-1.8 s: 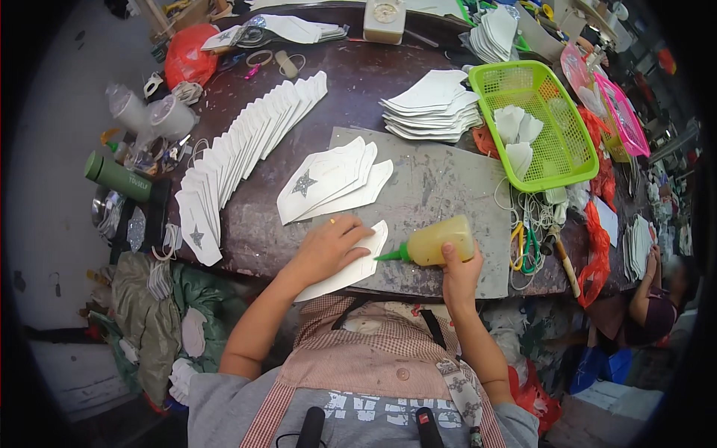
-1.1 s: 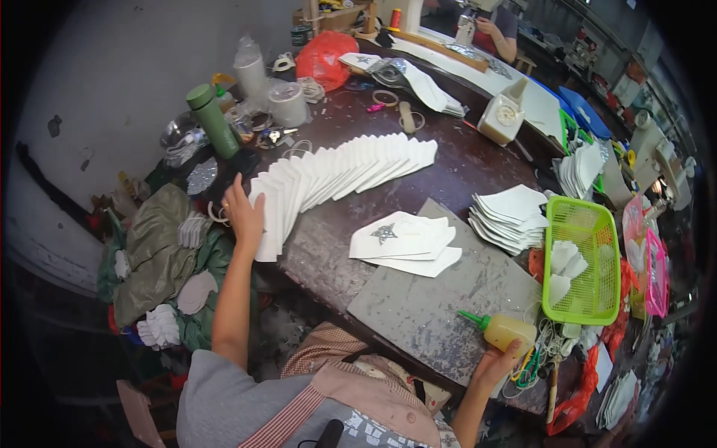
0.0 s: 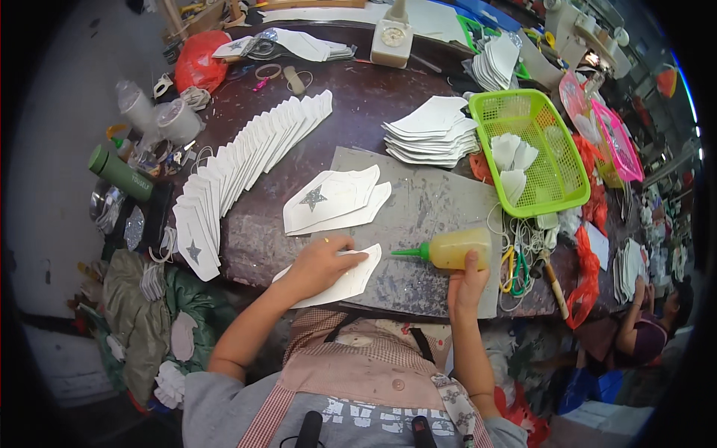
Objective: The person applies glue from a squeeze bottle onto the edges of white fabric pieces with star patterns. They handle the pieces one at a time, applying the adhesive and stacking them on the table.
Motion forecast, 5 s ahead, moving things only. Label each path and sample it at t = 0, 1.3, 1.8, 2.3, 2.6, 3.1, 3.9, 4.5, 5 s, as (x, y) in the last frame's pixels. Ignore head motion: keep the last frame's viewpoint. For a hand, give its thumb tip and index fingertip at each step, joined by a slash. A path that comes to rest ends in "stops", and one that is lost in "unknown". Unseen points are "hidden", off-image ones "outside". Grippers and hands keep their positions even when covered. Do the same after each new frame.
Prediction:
yellow glue squeeze bottle with green nozzle: (456, 249) (427, 265) (483, 243) (479, 244) (479, 248) (462, 248) (442, 241) (428, 273) (482, 250)
white fabric piece with star: (330, 277) (331, 276) (246, 254) (193, 248) stops
white fabric piece with star: (328, 197) (328, 197) (328, 197) (328, 197) (333, 194) (342, 281) (336, 282) (336, 282) (312, 265)
left hand: (355, 268)/(366, 255) (357, 271)/(365, 257) (224, 239)/(199, 209) (196, 192)/(187, 177) (353, 195)/(348, 172) (355, 272)/(367, 257) (355, 277)/(367, 263) (356, 276)/(368, 262) (302, 261)/(303, 234)
right hand: (474, 250)/(469, 239) (435, 268)/(441, 257) (503, 248)/(492, 232) (499, 249)/(490, 233) (500, 252)/(488, 235) (481, 248)/(473, 238) (454, 238)/(455, 232) (439, 269)/(443, 261) (502, 255)/(488, 239)

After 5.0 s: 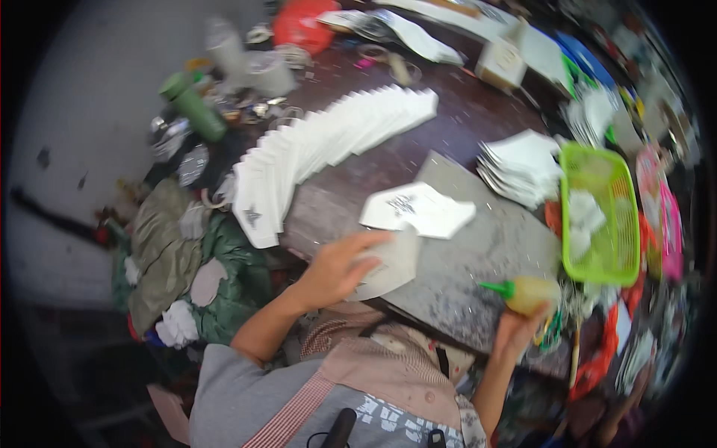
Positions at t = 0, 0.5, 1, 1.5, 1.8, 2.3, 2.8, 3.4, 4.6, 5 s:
yellow glue squeeze bottle with green nozzle: (531, 295) (531, 296) (528, 295) (501, 278) (499, 277) (477, 302) (478, 305) (477, 307) (540, 299) (533, 302)
white fabric piece with star: (380, 264) (249, 207) (254, 211) (254, 211) (254, 211) (254, 211) (254, 211) (254, 211) hidden hidden
white fabric piece with star: (417, 209) (417, 209) (418, 216) (389, 283) (389, 284) (389, 282) (388, 281) (389, 282) (253, 215) (253, 215)
left hand: (372, 259)/(383, 232) (242, 185)/(212, 170) (444, 217)/(448, 204) (408, 276)/(421, 268) (408, 277)/(422, 270) (408, 276)/(423, 268) (410, 276)/(423, 268) (412, 277)/(422, 270) (408, 161)/(409, 136) (517, 165)/(502, 140)
right hand: (548, 305)/(540, 285) (548, 306)/(543, 285) (544, 307)/(539, 286) (513, 281)/(512, 272) (509, 278)/(510, 271) (487, 306)/(494, 296) (485, 311)/(489, 300) (489, 308)/(489, 299) (556, 315)/(549, 293) (549, 315)/(541, 294)

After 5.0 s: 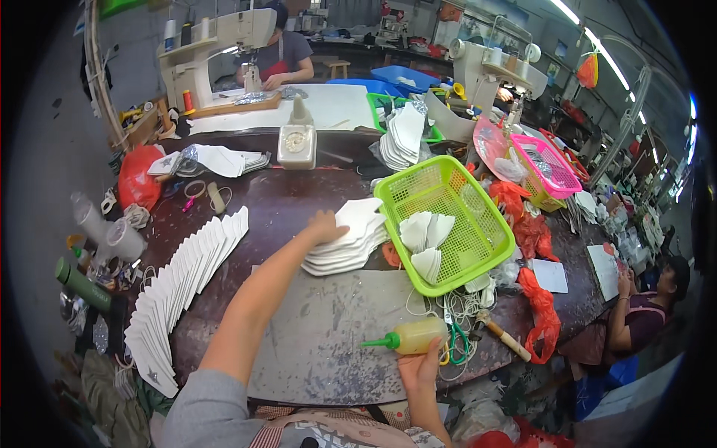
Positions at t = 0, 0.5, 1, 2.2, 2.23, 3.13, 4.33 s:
yellow glue squeeze bottle with green nozzle: (417, 336) (425, 335) (442, 348) (427, 346) (421, 345) (391, 345) (432, 393)
stack of white fabric pieces: (345, 237) (339, 243) (243, 301) (235, 300) stops
plain white fabric piece: hidden hidden hidden (301, 369) (299, 363) (303, 361) (315, 366)
left hand: (346, 230)/(327, 214) (343, 241)/(334, 224) (240, 302)/(247, 284) (302, 361)/(311, 341) (311, 369)/(321, 348) (316, 366)/(318, 345) (322, 362)/(321, 350)
right hand: (439, 337)/(423, 324) (449, 340)/(432, 323) (468, 354)/(449, 335) (448, 347)/(437, 331) (442, 347)/(434, 330) (397, 342)/(399, 333) (456, 395)/(448, 379)

